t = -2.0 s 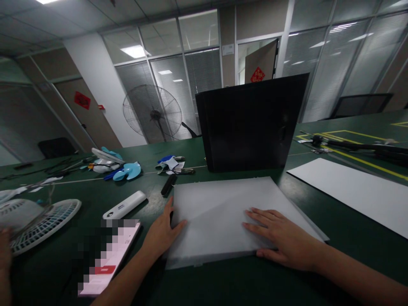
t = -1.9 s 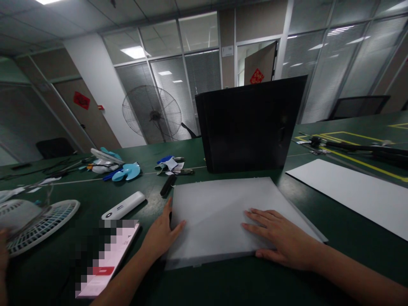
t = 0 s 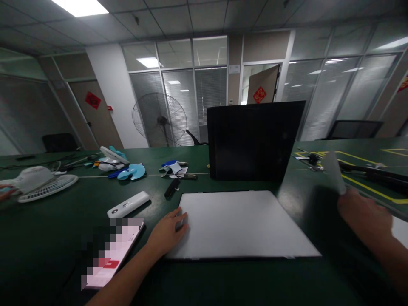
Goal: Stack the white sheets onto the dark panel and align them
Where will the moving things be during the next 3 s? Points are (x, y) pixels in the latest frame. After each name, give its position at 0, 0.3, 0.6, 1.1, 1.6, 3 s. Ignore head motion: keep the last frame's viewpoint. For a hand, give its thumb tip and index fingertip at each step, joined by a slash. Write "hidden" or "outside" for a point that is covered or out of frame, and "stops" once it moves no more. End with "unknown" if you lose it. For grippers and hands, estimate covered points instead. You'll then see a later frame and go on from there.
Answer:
opaque white sheet: (363, 200) (311, 189) (244, 222) (238, 216) (237, 217) (238, 210)
left hand: (185, 225)/(187, 215) (186, 224)/(187, 214) (188, 222)/(187, 215) (181, 219)/(186, 212) (183, 221)/(186, 212) (173, 212)/(181, 207)
right hand: (343, 197)/(343, 202) (298, 202)/(294, 193) (250, 264)/(236, 253) (257, 260)/(241, 238) (255, 256)/(239, 239) (274, 258)/(257, 248)

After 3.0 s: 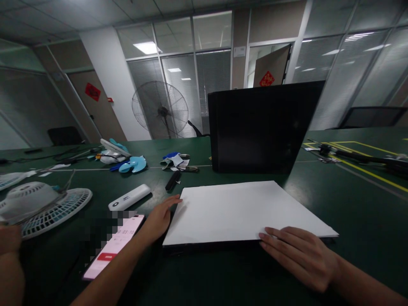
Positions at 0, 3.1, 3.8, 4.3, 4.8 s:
dark rectangular panel: (245, 244) (296, 248) (249, 251) stops
opaque white sheet: (241, 210) (390, 199) (390, 199) (393, 198) (376, 167)
left hand: (172, 207)/(181, 202) (187, 213)/(191, 204) (192, 222)/(190, 205) (188, 217)/(186, 205) (190, 223)/(189, 205)
right hand: (282, 262)/(262, 250) outside/(310, 295) (338, 191)/(358, 183) (353, 201)/(356, 208) (377, 184)/(384, 184)

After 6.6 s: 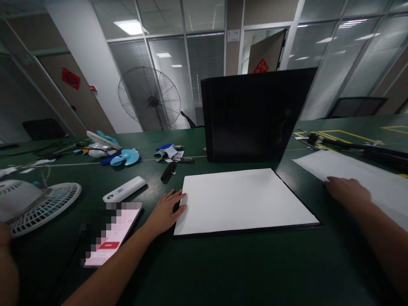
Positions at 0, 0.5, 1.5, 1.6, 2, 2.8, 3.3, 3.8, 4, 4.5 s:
translucent white film sheet: (360, 183) (350, 201) (239, 199) (239, 199) (237, 199) (237, 199) (237, 199) hidden hidden hidden
translucent white film sheet: hidden (350, 170) (350, 170) (350, 170) (350, 170) (370, 179) (257, 189) (242, 197) (242, 195) (237, 199)
translucent white film sheet: hidden hidden hidden hidden hidden (329, 166) (329, 166) (329, 166) (329, 166) (361, 174)
right hand: (322, 182)/(328, 181) (293, 178)/(296, 180) (251, 231)/(239, 208) (252, 231)/(238, 210) (311, 177)/(315, 169) (335, 169)/(335, 164) (259, 210)/(241, 206) (250, 233)/(234, 221) (256, 221)/(241, 210) (333, 179)/(355, 178)

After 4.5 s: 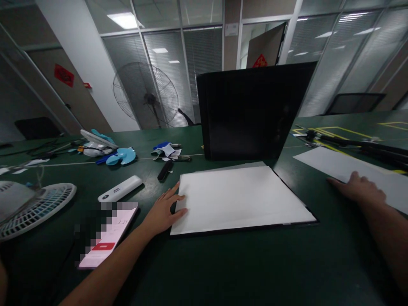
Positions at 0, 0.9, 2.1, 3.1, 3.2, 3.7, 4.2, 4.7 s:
dark rectangular panel: (242, 229) (242, 229) (242, 229) (242, 229) (242, 229) (242, 229) (236, 222) (238, 215)
translucent white film sheet: (360, 172) (278, 174) (237, 197) (236, 198) (236, 198) (235, 198) (237, 194) (238, 190)
left hand: (186, 210)/(185, 199) (185, 211)/(187, 197) (186, 209)/(182, 189) (184, 207)/(186, 195) (184, 207)/(186, 195) (184, 208)/(187, 195) (169, 205)/(184, 191) (174, 208)/(185, 189)
right hand: (332, 177)/(354, 175) (267, 200)/(251, 189) (245, 232)/(228, 216) (249, 232)/(231, 216) (250, 235)/(231, 216) (249, 232)/(238, 223) (260, 235)/(247, 228) (264, 227)/(251, 220)

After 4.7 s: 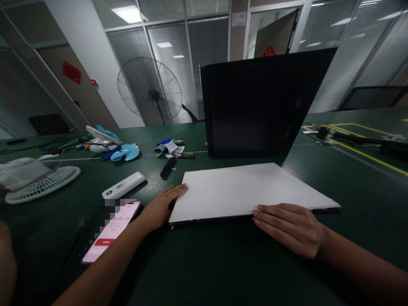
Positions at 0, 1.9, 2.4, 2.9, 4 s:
dark rectangular panel: (242, 218) (357, 180) (353, 178) (348, 175) (236, 203)
translucent white film sheet: (242, 190) (353, 166) (371, 169) (401, 174) (363, 172)
left hand: (176, 207)/(187, 187) (186, 209)/(188, 193) (184, 208)/(187, 193) (184, 208)/(187, 193) (187, 215)/(188, 191)
right hand: (271, 232)/(257, 224) outside unknown

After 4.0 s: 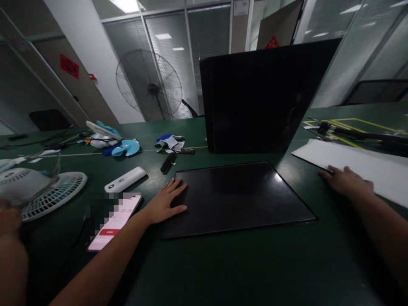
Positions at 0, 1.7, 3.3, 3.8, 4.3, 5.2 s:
translucent white film sheet: hidden (317, 163) (317, 163) (357, 172) (322, 176) (240, 186)
translucent white film sheet: (360, 166) hidden (236, 192) stops
left hand: (186, 207)/(187, 185) (183, 193)/(182, 180) (185, 200)/(188, 188) (185, 201)/(188, 187) (184, 201)/(188, 188) (178, 197)/(177, 174)

